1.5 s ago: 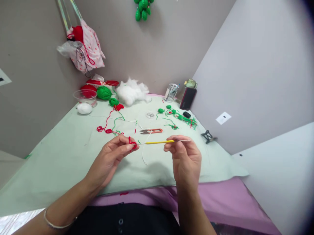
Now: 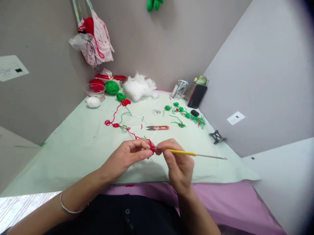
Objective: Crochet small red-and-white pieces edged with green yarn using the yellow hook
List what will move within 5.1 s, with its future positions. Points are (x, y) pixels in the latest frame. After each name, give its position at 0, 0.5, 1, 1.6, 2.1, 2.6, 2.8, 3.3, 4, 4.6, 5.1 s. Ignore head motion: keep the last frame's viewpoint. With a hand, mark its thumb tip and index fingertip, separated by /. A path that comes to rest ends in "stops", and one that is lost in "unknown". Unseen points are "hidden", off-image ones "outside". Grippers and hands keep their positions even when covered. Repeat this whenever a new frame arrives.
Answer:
yellow-handled crochet hook: (183, 153) (183, 147) (180, 142) (180, 144) (183, 143) (188, 147) (189, 148) (187, 153) (194, 151) (187, 150) (172, 167)
small red crochet piece with trailing yarn: (153, 149) (153, 151) (153, 153) (156, 149) (160, 151) (161, 148) (159, 146) (160, 149) (156, 147) (159, 149) (159, 148)
left hand: (155, 151)/(149, 157) (152, 150)/(148, 160) (152, 150)/(149, 159) (156, 153)/(153, 158) (140, 125)/(153, 131) (159, 143)/(167, 139) (161, 146)/(165, 138) (164, 151)/(161, 125) (160, 144)/(160, 129) (163, 149)/(163, 132) (161, 147)/(158, 128)
right hand: (164, 150)/(156, 148) (169, 147)/(161, 149) (171, 142)/(164, 148) (171, 142)/(165, 144) (173, 141)/(167, 144) (177, 144)/(171, 144) (176, 144)/(169, 144) (170, 147)/(164, 145) (176, 145)/(169, 143) (170, 144)/(164, 142) (162, 150)/(157, 144)

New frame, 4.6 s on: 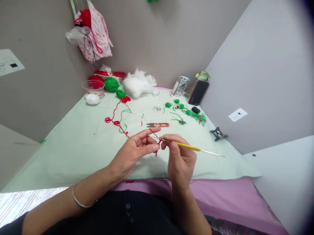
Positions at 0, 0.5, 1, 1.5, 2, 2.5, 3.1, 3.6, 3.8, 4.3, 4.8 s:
yellow-handled crochet hook: (186, 146) (171, 163) (193, 148) (192, 151) (181, 161) (175, 163) (190, 143) (198, 149) (189, 150) (190, 149) (182, 158)
left hand: (163, 145)/(162, 129) (160, 144)/(157, 124) (158, 141)/(160, 129) (159, 141)/(160, 130) (160, 141)/(162, 134) (160, 142)/(161, 132) (159, 141)/(162, 132) (160, 141)/(162, 131) (164, 145)/(165, 133) (161, 142)/(163, 132) (160, 141)/(162, 136)
right hand: (169, 140)/(163, 139) (161, 147)/(156, 141) (175, 145)/(167, 142) (176, 146)/(168, 144) (164, 149)/(159, 143) (163, 147)/(159, 141) (179, 142)/(169, 142) (179, 145)/(170, 143) (170, 144)/(162, 142) (175, 143)/(168, 142) (167, 146)/(162, 141)

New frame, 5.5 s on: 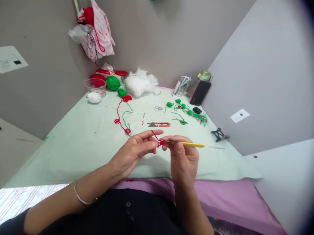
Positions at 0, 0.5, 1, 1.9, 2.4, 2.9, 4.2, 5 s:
yellow-handled crochet hook: (190, 144) (184, 164) (190, 140) (168, 172) (187, 152) (189, 150) (182, 162) (190, 147)
right hand: (176, 140)/(170, 139) (167, 147)/(164, 141) (183, 138)/(177, 139) (161, 153)/(156, 147) (166, 147)/(160, 142) (173, 142)/(167, 139) (167, 149)/(162, 144) (177, 141)/(171, 140)

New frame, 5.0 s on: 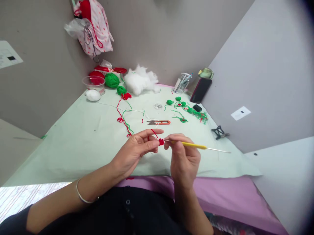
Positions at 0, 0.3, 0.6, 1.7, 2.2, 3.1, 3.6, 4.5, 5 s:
yellow-handled crochet hook: (191, 145) (177, 158) (191, 142) (188, 151) (188, 146) (193, 143) (200, 152) (188, 150) (186, 146)
right hand: (178, 140)/(171, 138) (163, 146)/(159, 140) (178, 139)/(171, 138) (168, 144)/(163, 139) (176, 140)/(169, 138) (179, 141)/(171, 139) (178, 145)/(173, 141) (168, 144)/(164, 139) (173, 140)/(167, 139)

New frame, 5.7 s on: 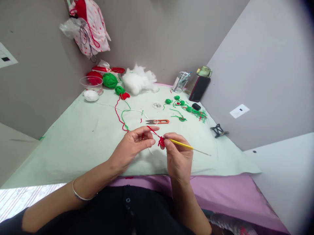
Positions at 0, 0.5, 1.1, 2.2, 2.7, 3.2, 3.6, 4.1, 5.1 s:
yellow-handled crochet hook: (181, 144) (178, 144) (175, 144) (172, 141) (174, 141) (178, 146) (177, 149) (179, 149) (183, 167)
small red crochet piece with trailing yarn: (161, 142) (159, 143) (157, 143) (159, 145) (161, 143) (159, 140) (158, 140) (155, 139) (156, 142)
left hand: (159, 140)/(161, 130) (156, 139)/(160, 130) (157, 142)/(162, 130) (156, 143)/(163, 131) (155, 139)/(159, 128) (158, 140)/(158, 126) (160, 138)/(159, 129) (156, 139)/(152, 119) (155, 140)/(157, 125)
right hand: (163, 140)/(165, 137) (161, 140)/(161, 138) (160, 140)/(162, 138) (162, 141)/(163, 139) (164, 140)/(165, 138) (162, 137)/(164, 135) (160, 138)/(163, 138) (161, 139)/(157, 136) (162, 152)/(160, 145)

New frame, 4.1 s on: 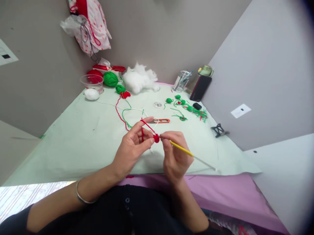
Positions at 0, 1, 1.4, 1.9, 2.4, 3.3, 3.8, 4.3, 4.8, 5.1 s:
yellow-handled crochet hook: (181, 148) (185, 166) (189, 161) (192, 156) (177, 160) (193, 143) (185, 144) (183, 153) (184, 142) (183, 142)
small red crochet piece with trailing yarn: (156, 138) (157, 141) (157, 142) (156, 139) (158, 144) (156, 140) (159, 141) (161, 145) (160, 143) (159, 143)
left hand: (157, 138)/(154, 118) (156, 139)/(158, 124) (154, 141)/(159, 129) (158, 136)/(159, 127) (163, 139)/(162, 129) (157, 136)/(160, 127) (161, 138)/(164, 129) (164, 140)/(162, 127) (162, 140)/(160, 127) (161, 142)/(162, 128)
right hand: (162, 138)/(159, 135) (163, 152)/(161, 144) (170, 150)/(164, 145) (174, 146)/(167, 140) (161, 145)/(157, 140) (182, 139)/(175, 137) (171, 139)/(167, 135) (167, 143)/(162, 140) (171, 137)/(167, 135) (169, 138)/(164, 135)

